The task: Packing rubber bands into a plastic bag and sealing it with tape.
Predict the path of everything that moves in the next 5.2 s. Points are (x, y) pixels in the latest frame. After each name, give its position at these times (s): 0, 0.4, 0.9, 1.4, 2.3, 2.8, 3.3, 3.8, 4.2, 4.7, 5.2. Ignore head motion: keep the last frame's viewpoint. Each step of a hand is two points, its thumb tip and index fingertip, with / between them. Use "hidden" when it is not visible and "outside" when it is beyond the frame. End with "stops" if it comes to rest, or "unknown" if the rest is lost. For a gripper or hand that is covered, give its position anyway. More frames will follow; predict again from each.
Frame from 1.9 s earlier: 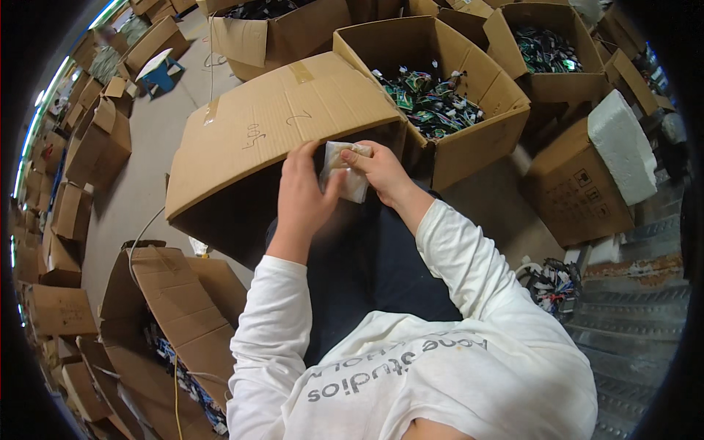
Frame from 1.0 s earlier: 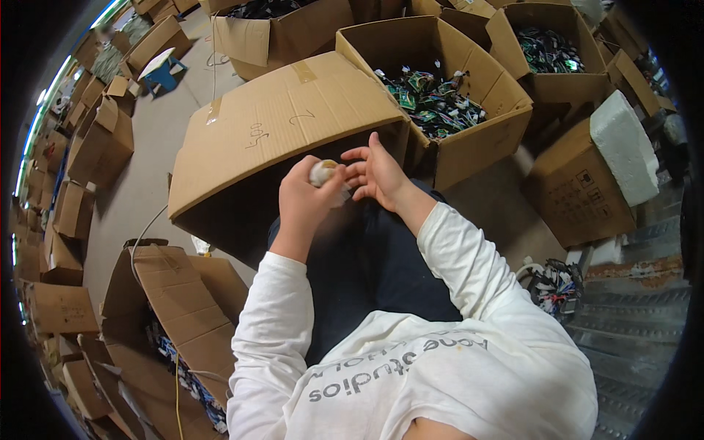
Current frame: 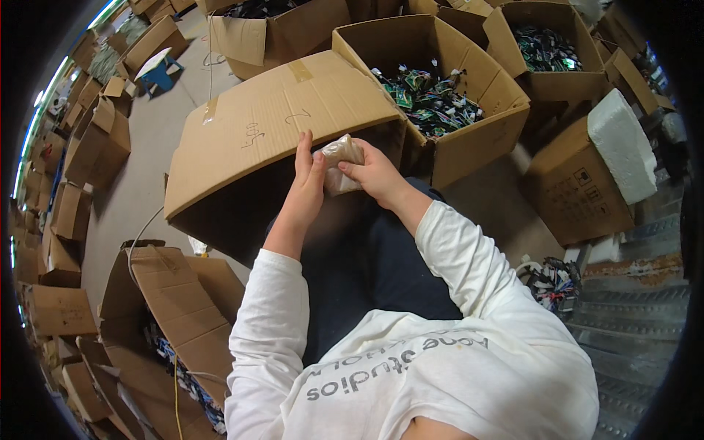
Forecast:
clear plastic bag with rubber bands: (341, 164) (336, 162) (341, 182) (341, 190) (346, 160) (337, 158) (341, 184) (346, 192) (329, 178) (347, 153) (343, 163)
left hand: (324, 160)/(314, 137) (333, 164)/(311, 140) (330, 179)/(326, 165) (326, 164)/(327, 174) (338, 165)/(336, 163) (345, 174)/(334, 161) (333, 170)/(330, 167) (325, 163)/(330, 171) (299, 153)/(311, 161) (281, 157)/(295, 152) (349, 199)/(317, 140)
right hand: (336, 165)/(334, 147) (336, 167)/(331, 145) (338, 165)/(339, 159) (335, 167)/(337, 165) (349, 167)/(349, 160) (345, 165)/(345, 157) (343, 174)/(341, 165) (344, 178)/(346, 164) (342, 193)/(335, 147) (365, 167)/(362, 129) (363, 174)/(358, 133)

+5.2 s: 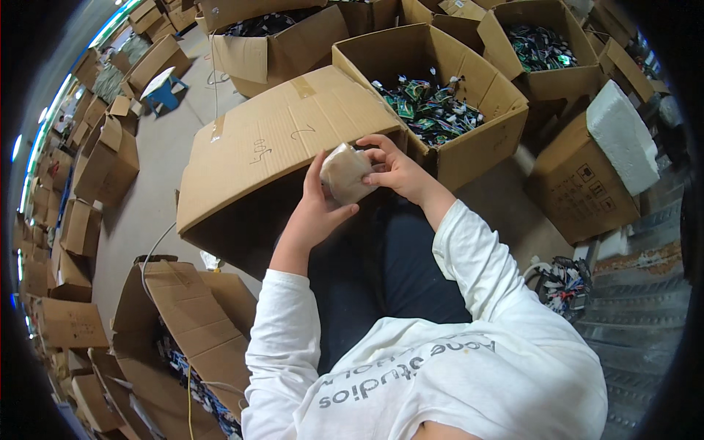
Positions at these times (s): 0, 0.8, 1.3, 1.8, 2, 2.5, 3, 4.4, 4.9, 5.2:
clear plastic bag with rubber bands: (347, 174) (333, 163) (342, 170) (344, 177) (341, 182) (350, 192) (338, 185) (335, 186) (349, 193) (353, 175)
left hand: (354, 207)/(321, 153) (327, 183)/(318, 164) (334, 191)/(326, 170) (342, 194)/(333, 173) (340, 191)/(335, 177) (343, 184)/(341, 177) (329, 177)/(329, 175) (332, 183)/(322, 179) (350, 193)/(340, 182) (351, 194)/(344, 182)
right hand: (366, 183)/(358, 144) (366, 173)/(358, 168) (362, 173)/(359, 137) (348, 209)/(339, 177) (352, 185)/(350, 153) (355, 184)/(355, 168) (350, 191)/(343, 182) (348, 194)/(346, 170) (353, 188)/(353, 167) (362, 168)/(369, 155)

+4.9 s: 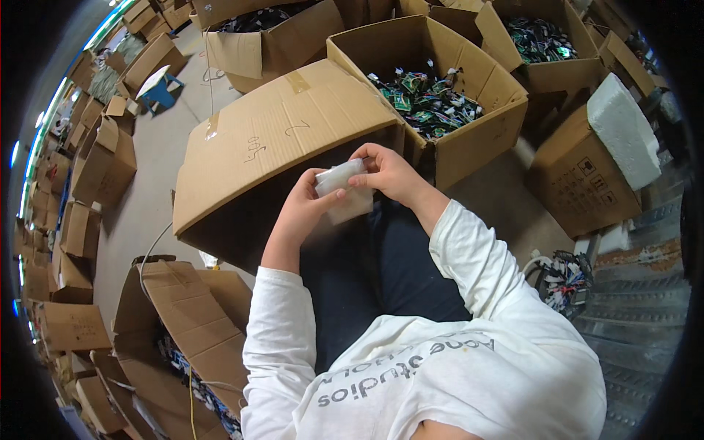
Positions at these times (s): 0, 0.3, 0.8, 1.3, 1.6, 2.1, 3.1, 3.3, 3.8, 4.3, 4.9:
clear plastic bag with rubber bands: (344, 189) (348, 170) (359, 190) (352, 179) (350, 194) (347, 176) (340, 200) (344, 195) (337, 179) (338, 172) (341, 170)
left hand: (345, 190)/(335, 178) (346, 191)/(339, 178) (349, 207)/(343, 203) (348, 189)/(337, 171) (340, 197)/(338, 183) (337, 180)/(326, 165) (327, 179)/(325, 184) (330, 176)/(330, 180) (327, 178)/(327, 178) (341, 186)/(336, 175) (342, 184)/(337, 174)
right hand: (349, 185)/(348, 162) (357, 163)/(364, 150) (353, 175)/(351, 154) (356, 168)/(363, 161) (348, 186)/(350, 155) (353, 172)/(361, 167) (342, 192)/(344, 183) (345, 197)/(346, 186) (344, 187)/(338, 169) stops

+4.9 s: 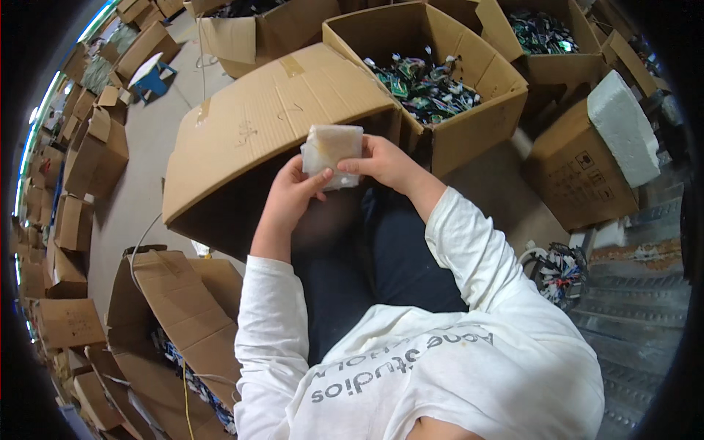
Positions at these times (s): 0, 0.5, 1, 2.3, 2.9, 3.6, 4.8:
clear plastic bag with rubber bands: (332, 155) (333, 157) (333, 158) (330, 155) (328, 163) (327, 165) (316, 177)
left hand: (333, 169)/(328, 159) (334, 171)/(330, 161) (334, 170)/(330, 161) (329, 169)/(326, 160) (324, 166)/(321, 158) (324, 168)/(320, 157) (311, 167)/(303, 159)
right hand: (338, 168)/(333, 153) (339, 168)/(334, 153) (339, 168)/(335, 153) (336, 167)/(331, 153) (335, 174)/(331, 157) (332, 176)/(327, 159) (329, 172)/(326, 168)

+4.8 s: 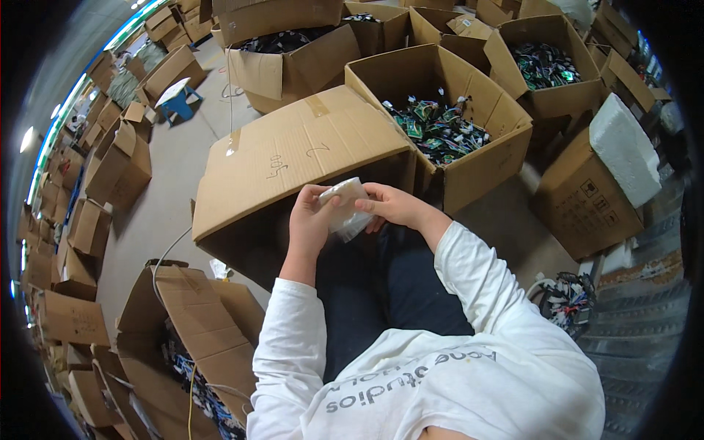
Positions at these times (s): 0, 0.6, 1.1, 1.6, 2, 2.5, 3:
clear plastic bag with rubber bands: (345, 208) (368, 206) (364, 208) (354, 201) (357, 209) (388, 182) (358, 195)
left hand: (342, 199)/(335, 192) (358, 209)/(353, 201) (367, 221)/(360, 199) (360, 220)/(343, 205) (359, 220)/(354, 202) (316, 194)/(294, 188) (276, 185)/(273, 179)
right hand: (357, 204)/(353, 201) (369, 194)/(363, 192) (371, 199)/(359, 190) (366, 218)/(352, 175) (340, 240)/(336, 190) (365, 195)/(370, 183) (355, 211)/(356, 200)

